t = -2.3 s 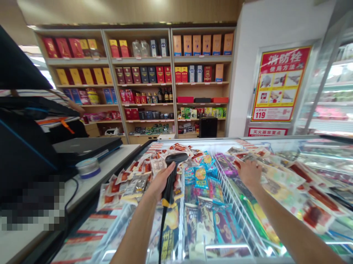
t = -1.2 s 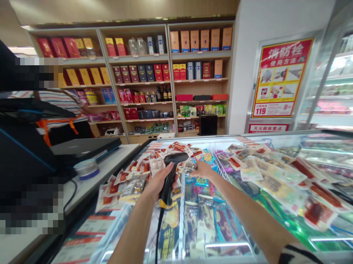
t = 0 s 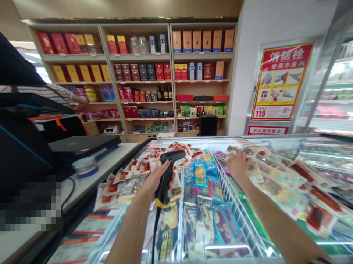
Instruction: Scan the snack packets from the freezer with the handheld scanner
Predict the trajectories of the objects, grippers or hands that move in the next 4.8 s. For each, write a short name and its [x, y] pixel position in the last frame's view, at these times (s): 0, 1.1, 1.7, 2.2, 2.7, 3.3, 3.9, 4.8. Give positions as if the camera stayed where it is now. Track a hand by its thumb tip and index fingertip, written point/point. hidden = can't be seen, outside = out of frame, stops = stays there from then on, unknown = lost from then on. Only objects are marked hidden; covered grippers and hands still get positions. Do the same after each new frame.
black and yellow barcode scanner: [167, 172] [177, 177] [166, 173] [160, 172] [161, 174] [169, 175] [172, 173] [177, 177]
red sausage snack packet: hidden [204, 160] [235, 156] [238, 168] stops
long white snack packet: hidden hidden hidden hidden [177, 162] [204, 163] [208, 165] [215, 169]
left hand: [168, 163]/[175, 168] [180, 168]/[183, 177] [168, 163]/[173, 170] [164, 162]/[166, 171] [165, 162]/[168, 171] [172, 165]/[175, 174] [172, 165]/[178, 173] [179, 168]/[183, 178]
right hand: [228, 160]/[229, 156] [216, 163]/[214, 164] [242, 156]/[242, 154] [185, 158]/[186, 162] [182, 160]/[183, 164] [215, 162]/[216, 162] unknown

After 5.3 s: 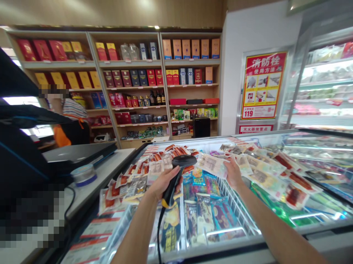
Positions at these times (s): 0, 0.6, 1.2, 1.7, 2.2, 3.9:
black and yellow barcode scanner: [176, 176] [168, 174] [151, 184] [161, 183] [168, 177] [168, 177]
long white snack packet: [212, 165] [227, 160] [242, 160] stops
red sausage snack packet: [188, 169] [188, 169] [183, 170] [207, 163] [213, 159] [218, 158]
left hand: [179, 167]/[179, 177] [171, 168]/[173, 176] [153, 177]/[160, 182] [163, 173]/[170, 179] [170, 169]/[175, 175] [171, 166]/[175, 173]
right hand: [224, 162]/[224, 162] [237, 159]/[236, 158] [187, 168]/[186, 162] [207, 165]/[209, 161] [213, 162]/[214, 156] [220, 162]/[222, 155]

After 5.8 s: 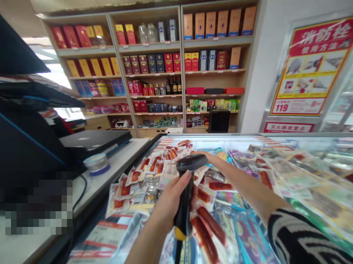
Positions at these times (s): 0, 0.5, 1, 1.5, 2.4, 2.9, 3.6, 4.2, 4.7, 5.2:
black and yellow barcode scanner: [186, 188] [206, 203] [204, 200] [206, 201] [193, 191] [195, 190] [202, 197] [190, 184] [188, 184] [196, 191]
grey snack packet: [214, 176] [219, 192] [255, 173] [253, 172] hidden hidden hidden hidden hidden hidden
red sausage snack packet: [220, 186] [220, 186] [220, 186] [220, 186] [220, 186] [240, 166] [255, 168] [266, 170] [273, 181] [273, 181]
red sausage snack packet: [212, 224] [212, 224] [212, 224] [212, 224] [212, 224] [212, 224] [212, 224] [212, 224] [213, 214] [223, 189]
left hand: [190, 173]/[196, 185] [210, 187]/[219, 199] [207, 183]/[213, 200] [210, 185]/[217, 199] [196, 176]/[203, 185] [196, 178]/[203, 191] [207, 184]/[212, 196] [192, 174]/[199, 180] [191, 173]/[198, 181] [198, 178]/[203, 190]

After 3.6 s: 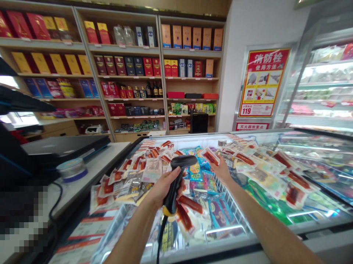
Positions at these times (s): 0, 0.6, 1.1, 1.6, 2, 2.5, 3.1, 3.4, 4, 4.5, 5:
black and yellow barcode scanner: [176, 179] [167, 172] [166, 171] [171, 175] [173, 176] [178, 179] [182, 181] [178, 178] [182, 178] [173, 175] [162, 170]
red sausage snack packet: [219, 157] [227, 158] [227, 163] [227, 163] [227, 163] [227, 163] [227, 163] [227, 163] [227, 163] hidden hidden
red sausage snack packet: [191, 205] [191, 205] [188, 197] [197, 177] [203, 159] [214, 159] [210, 162] [211, 161] [211, 161] [226, 159] [231, 175]
left hand: [179, 169]/[184, 177] [169, 163]/[175, 169] [168, 162]/[174, 169] [173, 165]/[177, 175] [175, 166]/[179, 175] [181, 168]/[183, 179] [183, 170]/[188, 181] [180, 168]/[187, 175] [185, 170]/[188, 180] [176, 167]/[179, 177] [164, 161]/[168, 171]

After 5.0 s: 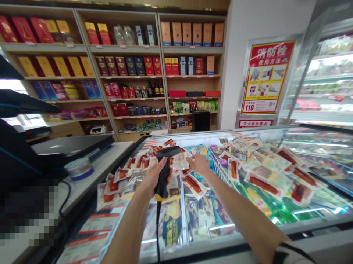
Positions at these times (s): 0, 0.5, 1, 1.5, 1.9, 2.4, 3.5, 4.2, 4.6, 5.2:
black and yellow barcode scanner: [164, 168] [171, 171] [178, 175] [176, 174] [174, 171] [174, 170] [170, 172] [172, 173] stops
white snack packet: [181, 161] [205, 154] [206, 157] [206, 158] [205, 159] [206, 159] [232, 162] stops
red sausage snack packet: [191, 167] [191, 167] [191, 167] [191, 167] [191, 167] [191, 167] [191, 166] [205, 160] [209, 158] [214, 169]
left hand: [166, 159]/[171, 168] [173, 161]/[176, 171] [178, 165]/[185, 174] [177, 163]/[185, 170] [174, 161]/[184, 166] [174, 158]/[185, 163] [170, 161]/[175, 169] [173, 163]/[179, 172] stops
right hand: [188, 159]/[193, 161] [212, 156]/[211, 157] [213, 158]/[213, 160] [213, 160]/[212, 161] [212, 161]/[211, 162] [212, 160]/[211, 162] [188, 167]/[194, 164] [197, 170]/[204, 163] [217, 160]/[215, 160] [221, 159]/[216, 156]

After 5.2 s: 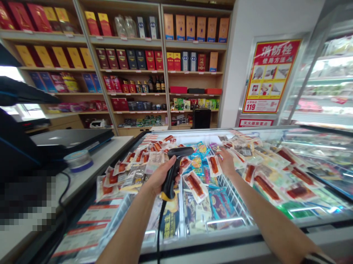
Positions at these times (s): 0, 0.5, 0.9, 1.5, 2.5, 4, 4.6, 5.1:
black and yellow barcode scanner: [174, 169] [177, 171] [177, 171] [178, 170] [168, 168] [163, 166] [165, 167] [171, 169]
red sausage snack packet: [213, 165] [211, 158] [209, 156] [210, 155] [225, 160] stops
long red sausage snack packet: [195, 186] [195, 186] [195, 186] [195, 186] [200, 165] [226, 151] [231, 158] [231, 158]
red sausage snack packet: [184, 164] [184, 164] [184, 164] [184, 164] [184, 164] [184, 164] [190, 158] [200, 154]
left hand: [175, 159]/[180, 167] [179, 161]/[184, 169] [180, 161]/[185, 169] [179, 162]/[184, 170] [171, 158]/[174, 168] [166, 157]/[169, 165] [168, 158]/[173, 165] [175, 161]/[177, 169]
right hand: [220, 156]/[215, 153] [210, 162]/[210, 156] [211, 160]/[210, 152] [211, 160]/[210, 151] [200, 170]/[200, 163] [222, 155]/[223, 150] [194, 161]/[195, 156] [203, 160]/[203, 148]

